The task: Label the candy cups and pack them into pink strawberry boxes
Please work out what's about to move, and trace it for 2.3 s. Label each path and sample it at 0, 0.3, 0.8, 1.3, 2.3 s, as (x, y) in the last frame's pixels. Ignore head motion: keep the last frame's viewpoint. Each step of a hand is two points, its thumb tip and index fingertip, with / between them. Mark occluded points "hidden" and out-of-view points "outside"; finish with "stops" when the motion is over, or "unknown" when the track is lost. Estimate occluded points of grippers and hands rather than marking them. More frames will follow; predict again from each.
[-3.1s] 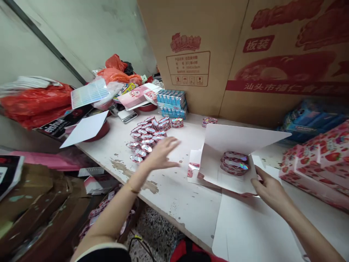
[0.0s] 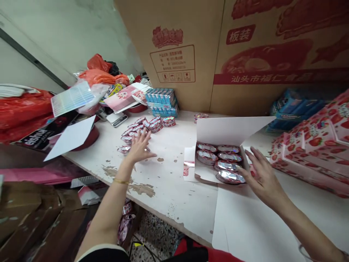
bunch of pink candy cups: (230, 172) (221, 168) (224, 169) (227, 170) (228, 168)
bunch of pink candy cups: (143, 150) (143, 150) (210, 159) (212, 167) (209, 165)
left hand: (159, 154)/(153, 133) (147, 156)/(142, 144) (209, 169)/(204, 147) (210, 173)/(219, 158) unknown
right hand: (240, 168)/(243, 150) (214, 171)/(214, 157) (220, 169)/(221, 162) (223, 174)/(221, 163) (219, 177)/(230, 149)

